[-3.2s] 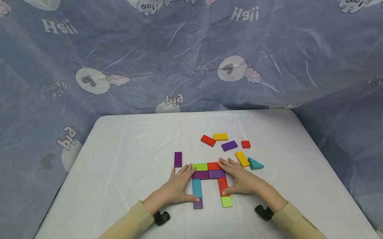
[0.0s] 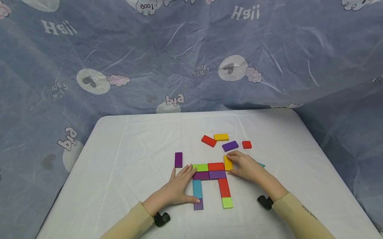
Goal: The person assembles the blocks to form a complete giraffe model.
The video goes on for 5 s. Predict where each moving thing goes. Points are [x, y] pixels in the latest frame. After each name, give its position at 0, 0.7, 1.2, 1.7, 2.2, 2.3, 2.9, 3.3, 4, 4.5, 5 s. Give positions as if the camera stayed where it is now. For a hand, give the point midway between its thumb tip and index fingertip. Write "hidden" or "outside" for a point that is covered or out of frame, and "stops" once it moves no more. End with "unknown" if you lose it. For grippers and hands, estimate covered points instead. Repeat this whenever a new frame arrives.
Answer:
right hand: [232, 164] [232, 162] [236, 144] [237, 145] [233, 143] stops

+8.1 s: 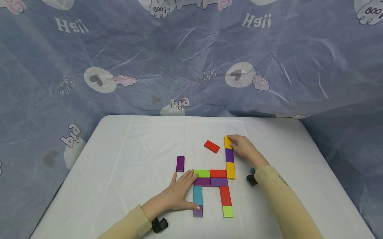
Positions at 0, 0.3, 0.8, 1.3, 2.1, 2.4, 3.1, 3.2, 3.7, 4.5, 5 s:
red rectangular block: [212, 146] [212, 146] [212, 146] [212, 147] [210, 145] [218, 131] [237, 133] [237, 133] [234, 132] [227, 131] [227, 131]

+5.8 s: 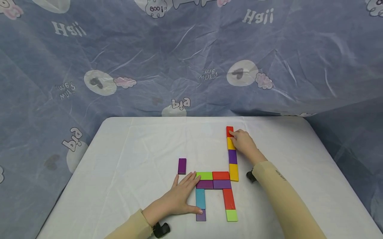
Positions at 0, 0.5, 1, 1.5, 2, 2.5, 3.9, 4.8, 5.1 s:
small red square block: [258, 152] [258, 152] [258, 152] [257, 153] [255, 154] [253, 149] [239, 127] [232, 124] [230, 124]
right hand: [235, 135] [232, 136] [232, 136] [236, 135] [255, 147] [258, 151] [242, 132] [237, 129] [236, 129]

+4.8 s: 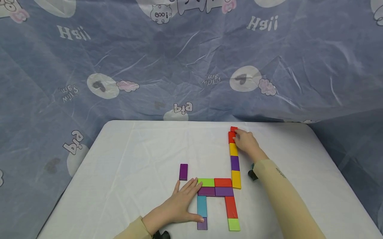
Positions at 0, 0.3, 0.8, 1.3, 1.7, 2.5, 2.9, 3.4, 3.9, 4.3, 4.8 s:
teal triangular block: [263, 185] [263, 185] [263, 185] [263, 185] [263, 185] [263, 185] [263, 185] [261, 170] [262, 169] [260, 166] [252, 158]
right hand: [239, 135] [239, 134] [238, 134] [234, 134] [234, 134] [237, 133] [246, 144] [257, 167] [259, 165] [262, 163] [258, 156]

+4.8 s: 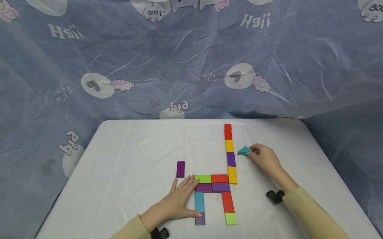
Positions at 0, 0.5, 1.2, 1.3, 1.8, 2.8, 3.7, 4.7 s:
teal triangular block: [245, 151] [244, 144] [242, 130] [242, 130] [239, 128] [238, 127] stops
right hand: [253, 152] [249, 142] [249, 129] [249, 128] [246, 126] [245, 124] [244, 124] [232, 128]

